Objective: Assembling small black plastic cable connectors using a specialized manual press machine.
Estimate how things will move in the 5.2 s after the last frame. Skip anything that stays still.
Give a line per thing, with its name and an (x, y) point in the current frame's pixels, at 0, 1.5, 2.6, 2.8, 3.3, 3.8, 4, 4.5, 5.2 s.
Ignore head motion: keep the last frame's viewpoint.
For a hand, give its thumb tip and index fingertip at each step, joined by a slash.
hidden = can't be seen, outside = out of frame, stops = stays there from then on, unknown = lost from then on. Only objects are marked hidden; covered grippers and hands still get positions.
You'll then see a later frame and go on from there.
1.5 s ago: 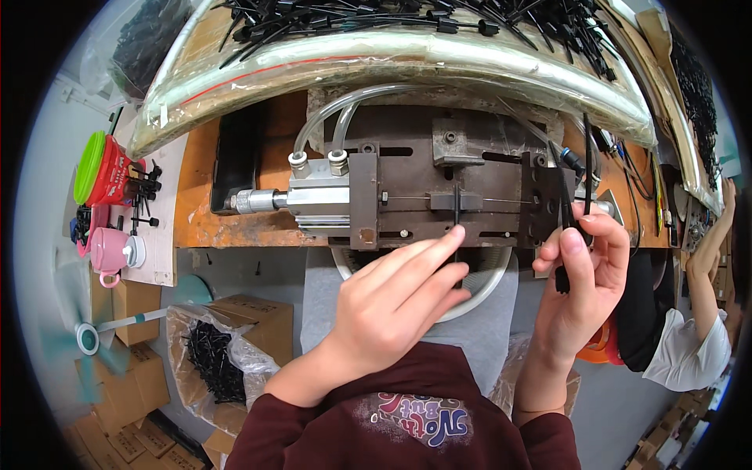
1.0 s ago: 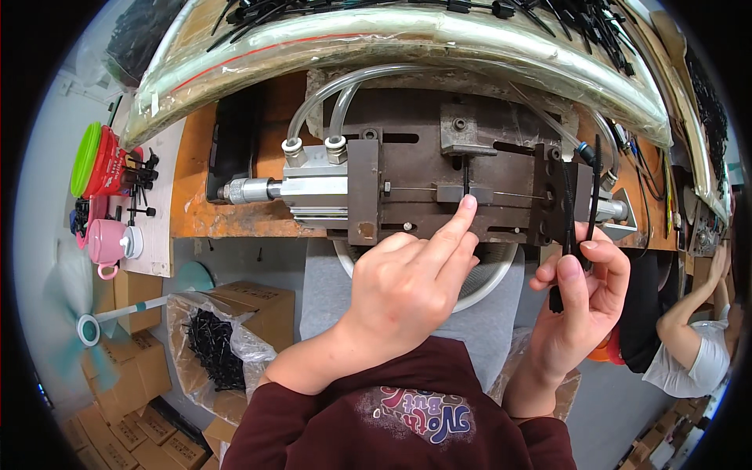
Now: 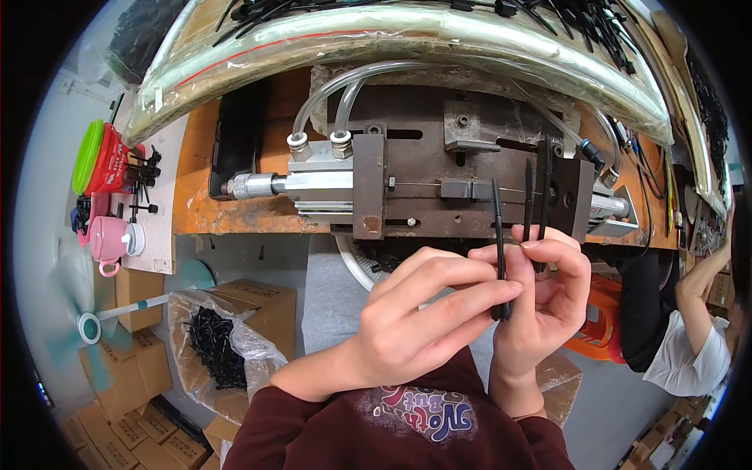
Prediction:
black plastic connector stem: (499, 247) (465, 219) hidden hidden hidden hidden hidden hidden hidden
black plastic connector stem: hidden (521, 230) (470, 182) (461, 254) hidden hidden hidden hidden hidden
black plastic connector stem: hidden hidden (519, 238) (496, 222) (471, 183) hidden hidden hidden hidden
left hand: (476, 316)/(510, 287) (488, 297)/(502, 272) (457, 264)/(467, 243) (441, 324)/(450, 300) (447, 348)/(451, 313) (448, 349)/(444, 325) (443, 345)/(439, 323) (443, 344)/(437, 328) (449, 367)/(457, 330)
right hand: (517, 255)/(530, 246) (519, 267)/(529, 244) (491, 290)/(506, 271) (486, 274)/(495, 257) (470, 259)/(473, 239) outside outside outside outside

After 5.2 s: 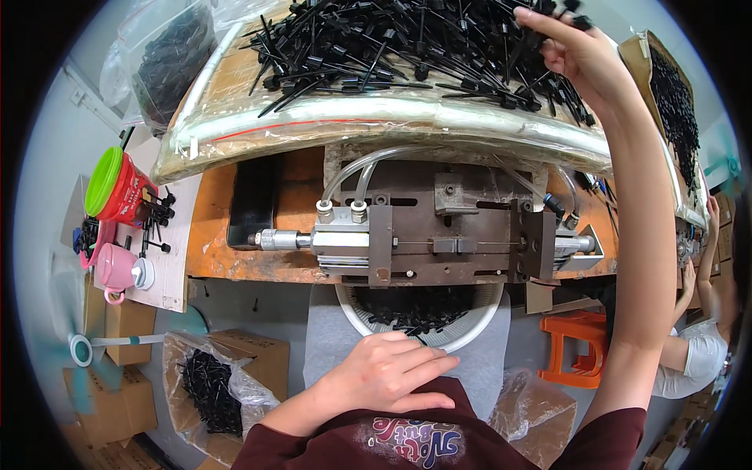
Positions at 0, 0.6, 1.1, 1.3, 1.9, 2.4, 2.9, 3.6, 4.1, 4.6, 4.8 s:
bunch of black plastic connector stems: (552, 26) (497, 306) (506, 326) (502, 324) (503, 315) (567, 303) (536, 344) (553, 330) (557, 318) (537, 306) (499, 335)
black plastic connector stem: hidden hidden hidden hidden (487, 337) (456, 241) (455, 236) hidden hidden hidden hidden
black plastic connector stem: hidden hidden hidden hidden hidden hidden hidden (459, 260) (456, 239) (452, 268) hidden
left hand: (447, 393)/(451, 361) (484, 349)/(481, 280) (470, 361)/(473, 321) (477, 360)/(478, 314) (466, 382)/(479, 345) (443, 306)/(454, 286) (447, 302)/(453, 282) (454, 317)/(460, 291) (450, 302)/(456, 283) (480, 366)/(497, 323) (488, 372)/(490, 321)
right hand: (526, 19)/(527, 36) (476, 272)/(493, 255) (481, 296)/(491, 277) (487, 293)/(494, 271) (502, 280)/(509, 260) (538, 287)/(557, 272) (514, 308)/(524, 293) (527, 311)/(551, 300) (551, 309)/(557, 297) (499, 310)/(506, 300) (482, 320)/(495, 297)

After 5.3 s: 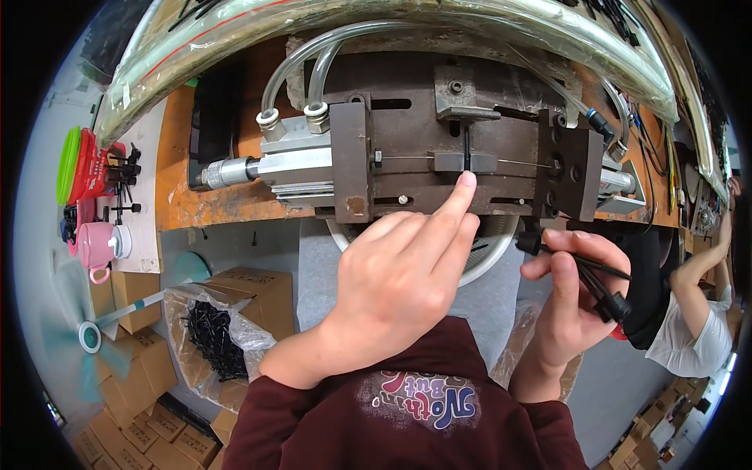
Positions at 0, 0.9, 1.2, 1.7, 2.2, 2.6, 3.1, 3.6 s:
bunch of black plastic connector stems: (584, 270) (596, 260) (601, 280) (590, 292) (530, 287) hidden hidden hidden
black plastic connector stem: hidden (462, 168) (461, 162) (465, 153) (466, 177) hidden hidden hidden
black plastic connector stem: hidden hidden hidden hidden hidden (570, 289) (530, 231) (468, 167)
left hand: (451, 246)/(464, 223) (458, 269)/(471, 246) (464, 245)/(468, 222) (460, 237)/(464, 217) (494, 337)/(511, 298) (461, 247)/(467, 221) (458, 233)/(463, 214) (440, 323)/(444, 291)
right hand: (554, 259)/(580, 231) (555, 238)/(558, 222) (588, 265)/(607, 247) (551, 275)/(581, 265) (517, 280)/(526, 256) (533, 302)/(583, 225) (495, 278)/(521, 262) (473, 243)/(477, 224)

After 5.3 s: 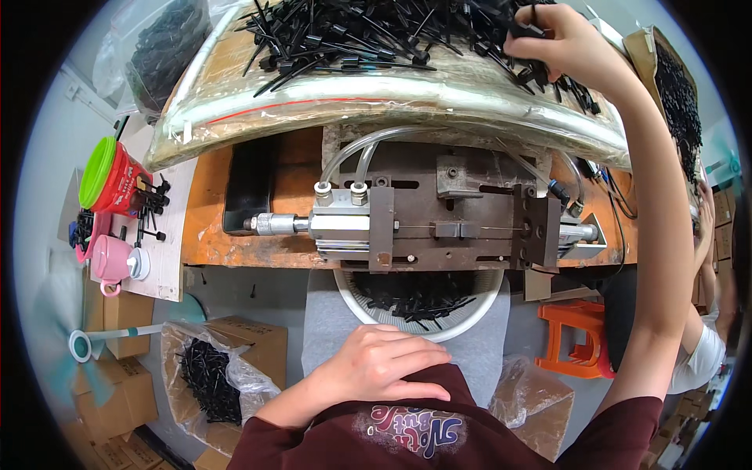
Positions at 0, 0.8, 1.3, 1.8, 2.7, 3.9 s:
bunch of black plastic connector stems: (529, 41) (540, 221) (517, 260) (570, 251) (530, 283) (573, 297)
black plastic connector stem: hidden hidden (501, 308) (462, 237) (460, 241) hidden
left hand: (443, 394)/(443, 358) (464, 324)/(471, 264) (480, 357)/(490, 320) (448, 303)/(461, 283) (478, 340)/(492, 307) (455, 288)/(460, 267)
right hand: (515, 51)/(528, 43) (544, 202)/(530, 207) (520, 243)/(508, 243) (582, 239)/(572, 232) (527, 272)/(517, 278) (551, 286)/(559, 267)

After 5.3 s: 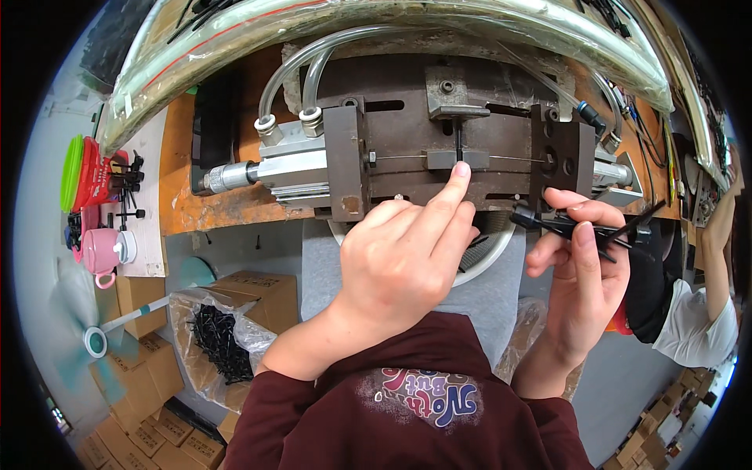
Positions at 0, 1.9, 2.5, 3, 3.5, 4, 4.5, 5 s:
bunch of black plastic connector stems: (578, 230) (620, 266) (553, 305) (514, 302) (593, 258) (566, 262) hidden hidden
black plastic connector stem: hidden hidden hidden hidden (447, 157) (458, 146) (459, 190) hidden
black plastic connector stem: hidden hidden hidden hidden hidden hidden (508, 198) (461, 145)
black plastic connector stem: hidden hidden hidden hidden hidden hidden (581, 270) (569, 279)
left hand: (463, 233)/(461, 211) (451, 236)/(459, 211) (485, 290)/(490, 233) (493, 343)/(497, 282) (450, 250)/(460, 218) (452, 233)/(450, 212) (456, 275)/(472, 248) (451, 221)/(452, 211)
right hand: (587, 227)/(575, 208) (588, 243)/(583, 222) (549, 243)/(558, 221) (518, 228)/(524, 197) (606, 238)/(577, 220) (552, 242)/(541, 243) (565, 228)/(533, 194) (604, 256)/(558, 236)

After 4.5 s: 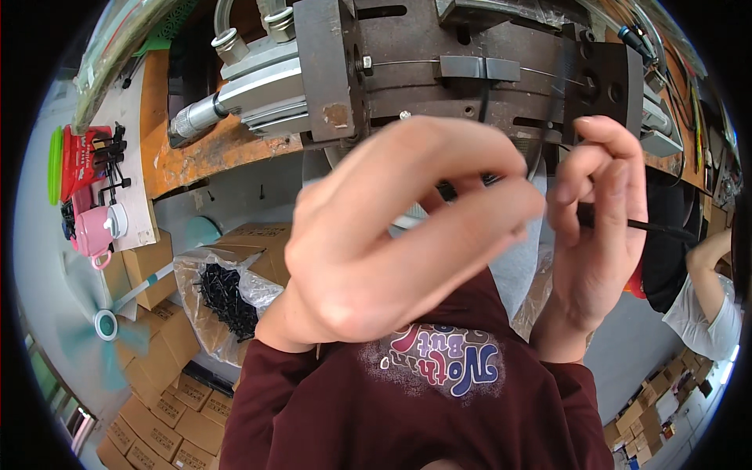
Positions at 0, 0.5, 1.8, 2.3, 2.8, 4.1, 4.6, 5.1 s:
black plastic connector stem: (550, 117) (481, 55) hidden hidden hidden hidden hidden hidden
black plastic connector stem: (635, 223) (620, 233) (470, 94) (482, 49) (483, 88) hidden hidden hidden
left hand: (481, 215)/(505, 178) (471, 148)/(473, 135) (461, 173)/(480, 142) (467, 157)/(475, 132) (469, 257)/(476, 217) unknown
right hand: (619, 166)/(574, 121) (658, 210)/(607, 177) (444, 201)/(444, 196) (441, 199)/(443, 192) (488, 241)/(497, 241) (541, 221)/(503, 225) unknown

